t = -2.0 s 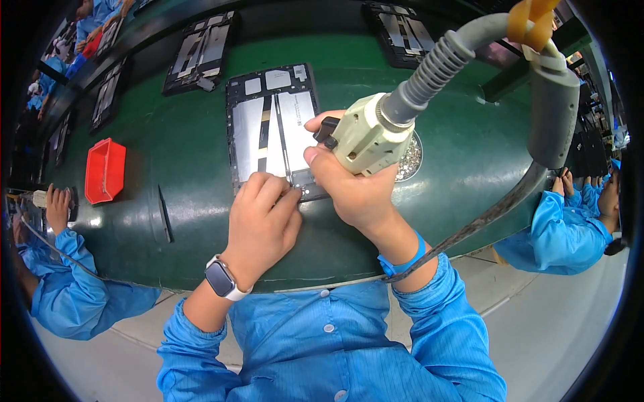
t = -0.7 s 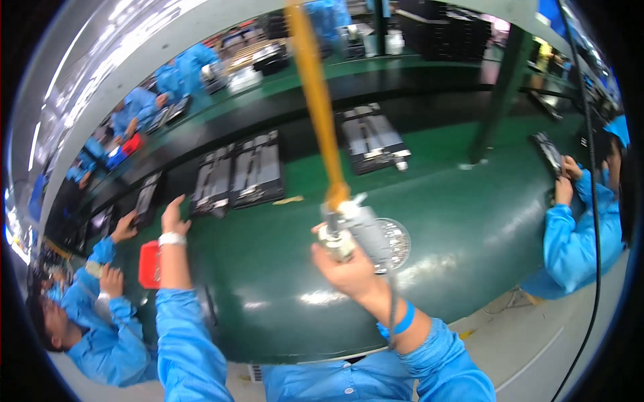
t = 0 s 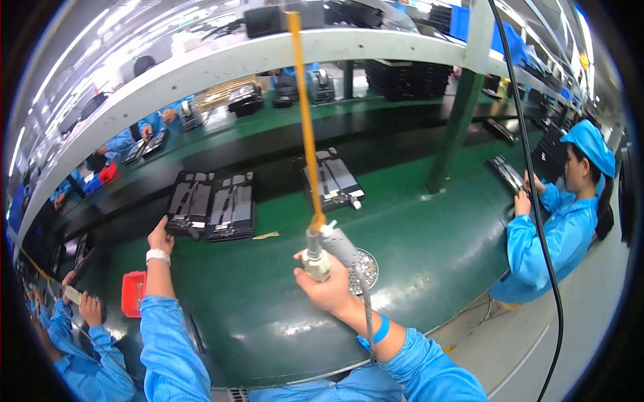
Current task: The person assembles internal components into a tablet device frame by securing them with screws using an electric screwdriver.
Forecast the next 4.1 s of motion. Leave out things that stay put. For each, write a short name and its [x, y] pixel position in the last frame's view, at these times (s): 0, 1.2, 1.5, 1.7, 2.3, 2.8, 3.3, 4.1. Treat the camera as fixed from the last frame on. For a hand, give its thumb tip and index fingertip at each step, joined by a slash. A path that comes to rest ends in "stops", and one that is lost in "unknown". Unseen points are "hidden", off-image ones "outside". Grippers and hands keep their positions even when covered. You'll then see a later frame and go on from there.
cream electric screwdriver: [316, 261] [385, 241] [380, 240] [381, 239] [382, 239] [381, 243] [379, 247] [321, 268]
black and silver tablet frame: [190, 203] [258, 287] [256, 287] [257, 286] [257, 284] [257, 285] stops
left hand: [163, 215]/[163, 223] [250, 327]/[247, 317] [285, 339]/[290, 328] [288, 334]/[291, 327] [287, 330]/[289, 321] [289, 322]/[289, 316] [290, 319]/[289, 314] [293, 324]/[291, 317]
right hand: [296, 273]/[297, 261] [354, 253]/[353, 239] [351, 252]/[350, 241] [351, 253]/[350, 241] [351, 253]/[351, 241] [348, 256]/[350, 241] [344, 259]/[348, 243] [288, 287]/[288, 274]

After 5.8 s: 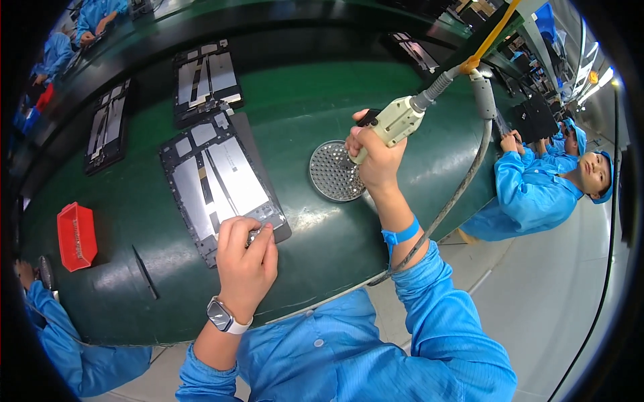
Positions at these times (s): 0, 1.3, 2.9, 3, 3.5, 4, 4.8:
cream electric screwdriver: [396, 122] [399, 122] [346, 167] [346, 168] [343, 173] [345, 175] [337, 178]
right hand: [357, 129]/[359, 118] [360, 130]/[362, 117] [280, 201]/[264, 171] [280, 201]/[264, 172] [274, 207]/[260, 177] [276, 207]/[263, 179] [269, 211]/[261, 182]

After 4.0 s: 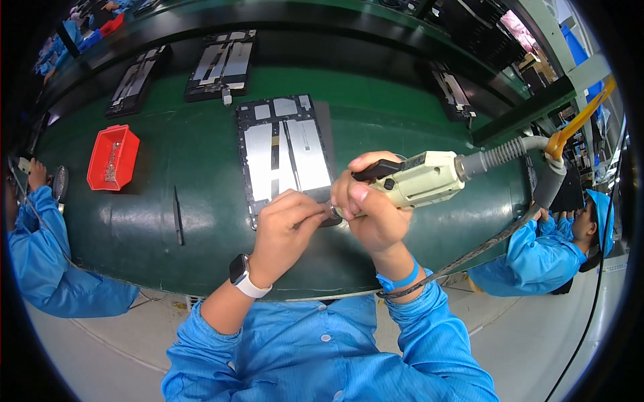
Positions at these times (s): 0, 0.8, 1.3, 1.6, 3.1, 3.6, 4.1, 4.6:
cream electric screwdriver: [423, 179] [417, 180] [414, 182] [411, 175] [355, 170] [434, 165] stops
black and silver tablet frame: [285, 159] [283, 159] [284, 158] [283, 158] [282, 150] [292, 158] [299, 156] [297, 155]
left hand: [321, 215]/[324, 210] [321, 218]/[323, 211] [323, 220]/[322, 214] [318, 220]/[322, 186] [303, 206]/[312, 194] [307, 224]/[310, 207] [305, 222]/[305, 204] [301, 225]/[305, 209]
right hand: [358, 188]/[354, 161] [351, 189]/[352, 163] [349, 196]/[348, 169] [352, 183]/[350, 157] [310, 178]/[311, 158] [387, 163]/[393, 144] [386, 164]/[394, 144] [381, 166]/[393, 144]

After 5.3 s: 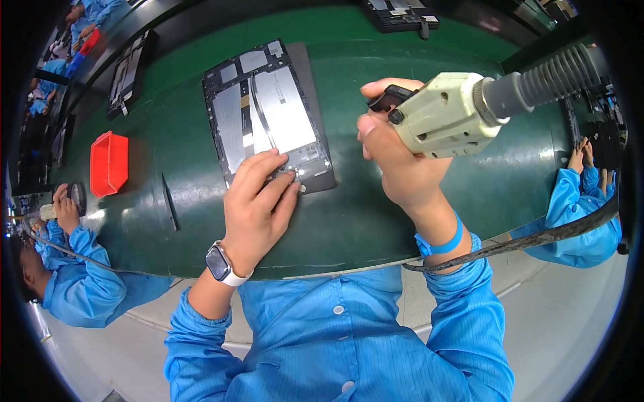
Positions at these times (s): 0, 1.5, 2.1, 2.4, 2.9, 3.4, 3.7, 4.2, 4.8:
cream electric screwdriver: [448, 116] [450, 136] [451, 139] [460, 141] [484, 107] [471, 84] stops
black and silver tablet frame: [266, 115] [195, 75] [170, 48] stops
black and silver tablet frame: [130, 73] [130, 73] [117, 86] [129, 71] [127, 54] [294, 131] [294, 130] [291, 124] [291, 122]
left hand: [290, 187]/[289, 175] [219, 134]/[203, 112] [112, 91]/[116, 94] [104, 99]/[108, 102] [94, 108]/[98, 102] [256, 206]/[263, 179] [270, 244]/[265, 218] [324, 208]/[331, 197] [335, 183]/[339, 169]
right hand: [364, 117]/[373, 85] [386, 130]/[395, 107] [399, 134]/[406, 112] [406, 131]/[412, 111] [431, 104]/[450, 83] [424, 82]/[425, 69] [425, 79]/[423, 69] [423, 82]/[425, 69] [421, 83]/[428, 67]

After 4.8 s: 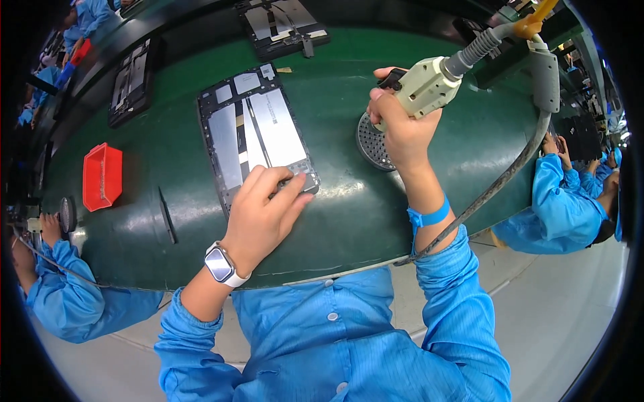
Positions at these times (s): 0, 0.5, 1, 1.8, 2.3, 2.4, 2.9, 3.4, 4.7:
cream electric screwdriver: [426, 88] [400, 122] [384, 129] [455, 91] [411, 56] [418, 56] [418, 57] [419, 77] [388, 102]
black and silver tablet frame: [256, 138] [253, 139] [251, 140] [243, 143] [246, 138] [247, 138] [247, 137] [233, 139] [221, 145]
left hand: [297, 195]/[299, 181] [302, 197]/[302, 185] [305, 198]/[304, 186] [260, 217]/[231, 186] [255, 210]/[227, 185] [253, 209]/[226, 185] [254, 210]/[228, 184] [256, 207]/[230, 181] [268, 201]/[270, 186]
right hand: [375, 91]/[383, 75] [328, 142]/[326, 117] [318, 150]/[317, 129] [391, 90]/[393, 73] [362, 62]/[364, 51] [369, 60]/[371, 50] [373, 60]/[375, 52] [341, 89]/[338, 64] [312, 123]/[308, 96]

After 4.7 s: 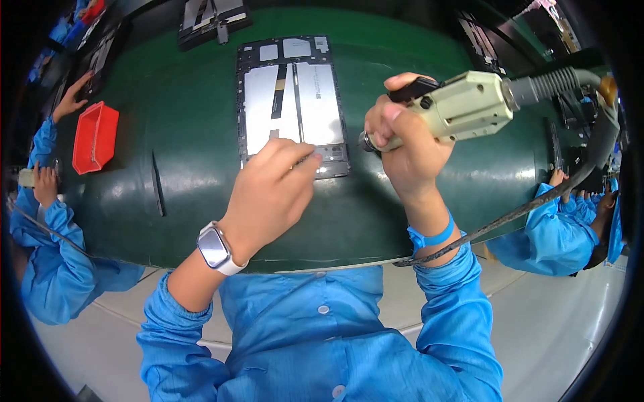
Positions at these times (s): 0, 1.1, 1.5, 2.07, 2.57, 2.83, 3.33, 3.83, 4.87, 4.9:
cream electric screwdriver: [463, 108] [436, 98] [432, 96] [434, 97] [426, 92] [426, 89] [484, 76] [467, 69] [461, 73] [463, 75]
black and silver tablet frame: [291, 109] [306, 105] [305, 106] [314, 106] [313, 105] [309, 105] [263, 13] outside stops
black and silver tablet frame: [213, 15] [213, 15] [213, 15] [213, 15] [213, 15] [213, 15] [213, 15] [147, 28] [190, 14] [205, 20]
left hand: [310, 180]/[318, 163] [305, 202]/[314, 187] [305, 210]/[312, 194] [306, 202]/[310, 197] [303, 202]/[306, 199] [301, 215]/[303, 208] [264, 51]/[264, 30] [131, 60]/[124, 47] [140, 50]/[151, 42] [150, 61]/[161, 49]
right hand: [389, 108]/[388, 82] [375, 100]/[380, 75] [372, 102]/[378, 77] [375, 103]/[381, 77] [366, 101]/[378, 75] [366, 98]/[379, 71] [440, 68]/[439, 58] [424, 66]/[424, 54] [423, 71]/[428, 61] [423, 70]/[429, 61]

